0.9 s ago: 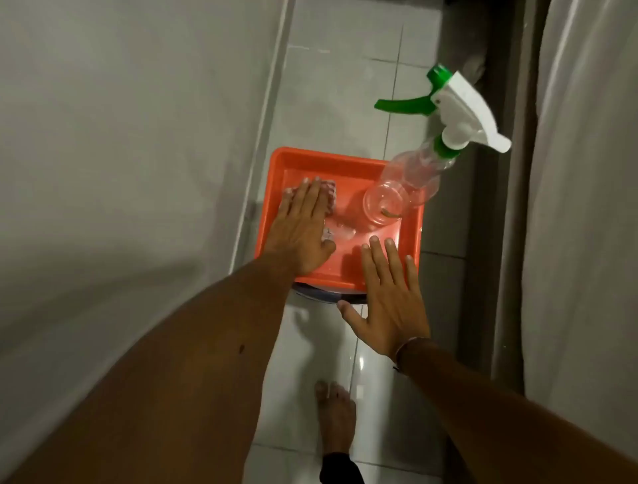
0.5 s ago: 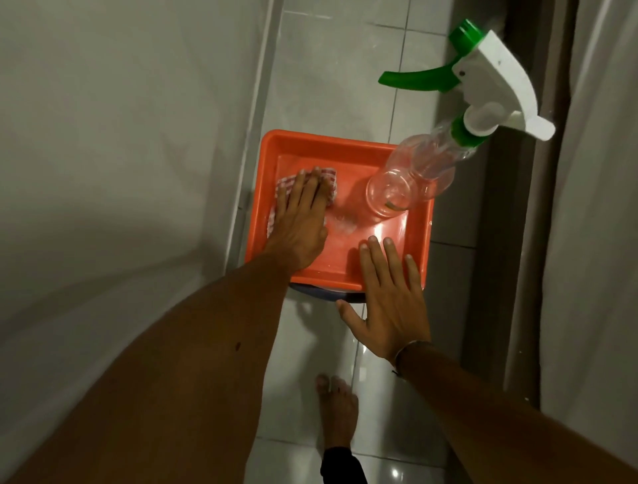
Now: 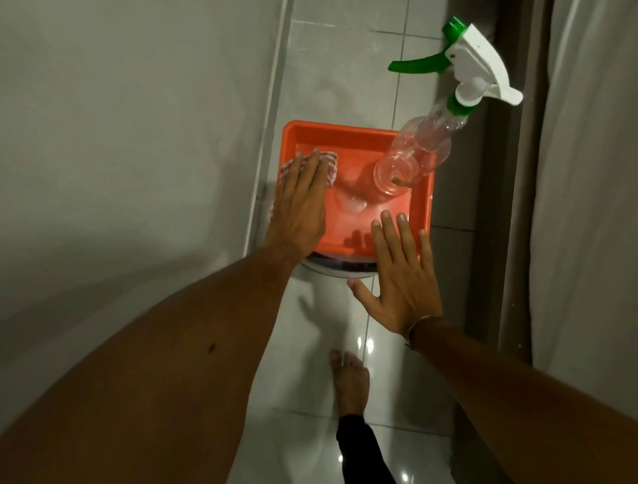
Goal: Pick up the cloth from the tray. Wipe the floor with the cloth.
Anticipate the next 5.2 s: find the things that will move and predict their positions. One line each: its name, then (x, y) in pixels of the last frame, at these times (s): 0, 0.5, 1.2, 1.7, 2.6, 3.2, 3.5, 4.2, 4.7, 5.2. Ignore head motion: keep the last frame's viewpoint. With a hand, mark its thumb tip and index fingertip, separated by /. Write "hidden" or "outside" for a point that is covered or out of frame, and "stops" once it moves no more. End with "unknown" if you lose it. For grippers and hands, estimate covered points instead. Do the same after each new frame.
red and white checkered cloth: (307, 180) (253, 348) (269, 354) (267, 341) (257, 340) (246, 412) (248, 400) (249, 396) (255, 358) (255, 363)
left hand: (325, 198)/(316, 163) (270, 369)/(264, 328) (277, 367)/(280, 342) (285, 352)/(278, 329) (268, 352)/(259, 331) (260, 420)/(244, 402) (262, 408)/(247, 388) (259, 409)/(248, 389) (264, 367)/(259, 346) (262, 378)/(257, 357)
right hand: (353, 276)/(385, 223) (317, 409)/(354, 358) (313, 402)/(333, 368) (310, 389)/(329, 360) stops

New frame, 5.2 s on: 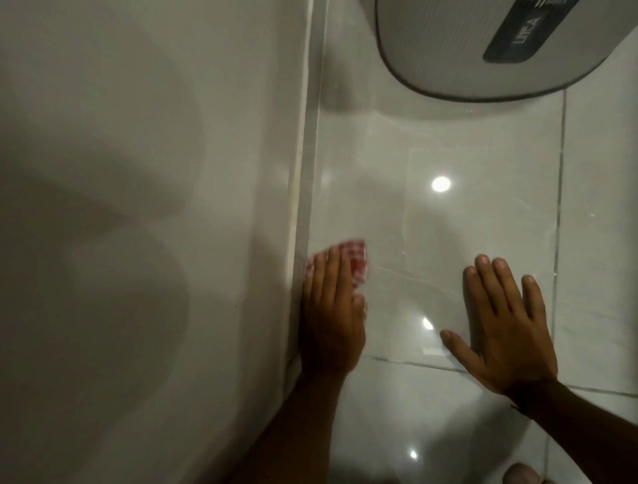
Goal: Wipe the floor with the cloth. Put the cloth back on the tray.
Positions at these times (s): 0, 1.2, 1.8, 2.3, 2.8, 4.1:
red and white checkered cloth: (337, 273) (334, 318) (339, 267) (342, 205) (358, 249) outside
left hand: (352, 300)/(339, 263) (357, 335)/(342, 296) (359, 296)/(346, 258) (363, 215)/(348, 186) (367, 242)/(356, 219) outside
right hand: (445, 327)/(477, 267) (445, 327)/(477, 268) (445, 327)/(479, 267) (442, 326)/(473, 267) (497, 342)/(536, 251) outside

